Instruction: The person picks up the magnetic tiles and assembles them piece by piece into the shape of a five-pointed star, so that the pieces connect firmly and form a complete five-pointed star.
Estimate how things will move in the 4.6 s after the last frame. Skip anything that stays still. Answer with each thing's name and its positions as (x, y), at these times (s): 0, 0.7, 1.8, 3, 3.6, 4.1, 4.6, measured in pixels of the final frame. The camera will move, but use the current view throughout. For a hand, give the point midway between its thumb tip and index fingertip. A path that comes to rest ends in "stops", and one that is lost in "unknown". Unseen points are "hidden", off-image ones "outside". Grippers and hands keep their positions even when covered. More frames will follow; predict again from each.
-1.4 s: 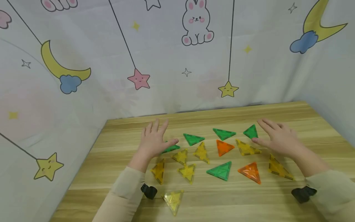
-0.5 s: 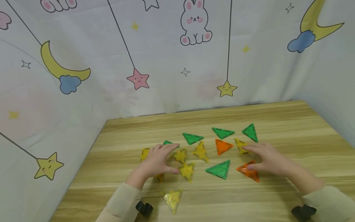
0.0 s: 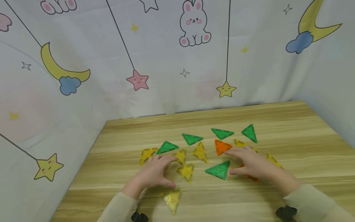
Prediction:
pale yellow triangle tile: (172, 200) (173, 200) (176, 188) (182, 187) stops
yellow equilateral triangle tile: (186, 171) (186, 171) (190, 185) (193, 187) stops
orange triangle tile: (252, 177) (252, 177) (252, 177) (247, 169) (248, 176) (239, 192) (223, 199)
left hand: (175, 170) (173, 178) (177, 182) (185, 187) stops
right hand: (221, 162) (193, 170) (188, 182) (234, 166) (243, 177) (233, 191) (218, 197)

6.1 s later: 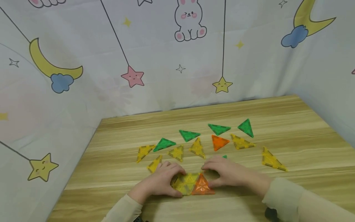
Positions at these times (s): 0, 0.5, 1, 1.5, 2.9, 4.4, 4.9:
orange triangle tile: (219, 142) (219, 142) (218, 143) (215, 144) (222, 157) (209, 201) (206, 198)
right hand: (201, 176) (212, 147) (212, 143) (208, 145) (214, 157) (201, 200) (203, 193)

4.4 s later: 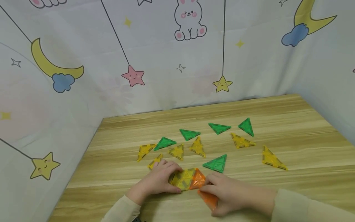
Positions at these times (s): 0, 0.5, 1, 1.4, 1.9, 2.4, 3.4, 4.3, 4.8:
pale yellow triangle tile: (178, 182) (179, 183) (182, 184) (184, 183) (195, 178) (196, 178) (193, 177) (191, 177) (189, 178)
yellow equilateral triangle tile: (188, 176) (189, 176) (193, 177) (196, 177) (205, 179) (205, 181) (202, 179) (203, 178) (199, 175)
yellow equilateral triangle tile: (177, 152) (177, 152) (177, 152) (177, 158) (176, 161) (179, 174) (183, 187) (183, 188) (184, 192)
orange triangle tile: (198, 179) (200, 180) (204, 182) (204, 188) (211, 194) (211, 196) (209, 192) (209, 191) (209, 185)
orange triangle tile: (209, 199) (205, 197) (208, 200) (208, 204) (209, 209) (208, 211) (205, 208) (205, 207) (209, 203)
left hand: (180, 180) (181, 179) (178, 164) (173, 162) (172, 164) (174, 177) (179, 179) (181, 180) (180, 182)
right hand: (201, 198) (202, 191) (206, 194) (202, 189) (206, 188) (208, 190) (204, 185) (205, 180) (204, 179)

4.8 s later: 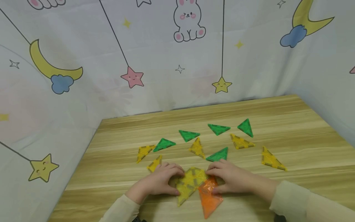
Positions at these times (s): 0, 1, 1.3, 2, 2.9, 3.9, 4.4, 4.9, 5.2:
yellow equilateral triangle tile: (184, 193) (185, 197) (185, 198) (186, 203) stops
green triangle tile: (220, 155) (220, 155) (220, 155) (220, 155) (219, 157) (208, 150) stops
yellow right triangle tile: (240, 142) (240, 142) (240, 142) (240, 142) (240, 142) (240, 142) (240, 143) (239, 144) (236, 148)
left hand: (180, 183) (182, 187) (182, 188) (182, 181) (191, 150) (194, 156) (195, 154) (197, 153) (198, 152)
right hand: (204, 180) (207, 185) (208, 186) (210, 178) (217, 154) (206, 149) (221, 144) (233, 144) (232, 149)

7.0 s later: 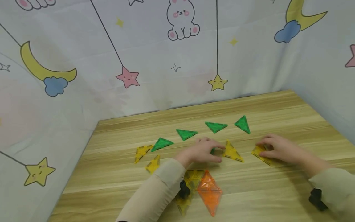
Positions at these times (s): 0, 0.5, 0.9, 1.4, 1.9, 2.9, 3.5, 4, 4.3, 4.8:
green triangle tile: (213, 151) (213, 151) (213, 151) (213, 151) (213, 151) (213, 151) (213, 151) (213, 151) (213, 151) (204, 149)
yellow right triangle tile: (261, 154) (259, 151) (257, 151) (245, 147) (242, 148) (243, 150) (242, 150) (241, 149) (237, 148) (237, 148)
left hand: (220, 153) (222, 157) (221, 155) (220, 155) (221, 156) (223, 151) (222, 150) (215, 148) (195, 144) (163, 145)
right hand: (252, 149) (261, 149) (259, 151) (244, 148) (237, 150) (235, 154) (234, 153) (234, 150) (225, 145) (201, 147)

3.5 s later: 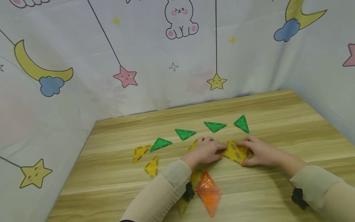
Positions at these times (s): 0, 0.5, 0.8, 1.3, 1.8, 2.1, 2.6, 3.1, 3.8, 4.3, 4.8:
green triangle tile: (209, 151) (209, 151) (209, 151) (203, 149) (203, 149) (202, 150) (201, 150) (202, 149) stops
yellow right triangle tile: (152, 167) (152, 167) (152, 167) (152, 167) (152, 167) (152, 167) (152, 167) (160, 169) (165, 165) (172, 163) (169, 165)
yellow right triangle tile: (140, 152) (140, 152) (140, 152) (140, 152) (140, 152) (138, 154) (141, 158) hidden hidden (143, 155) (143, 160)
left hand: (221, 150) (214, 148) (194, 144) (161, 145) (144, 152) (138, 155) (144, 162) (156, 165) (162, 161) (158, 171) (139, 160)
right hand: (234, 153) (233, 150) (224, 145) (200, 147) (193, 150) (191, 151) (188, 153) (184, 155) (170, 173) (171, 159) (171, 160)

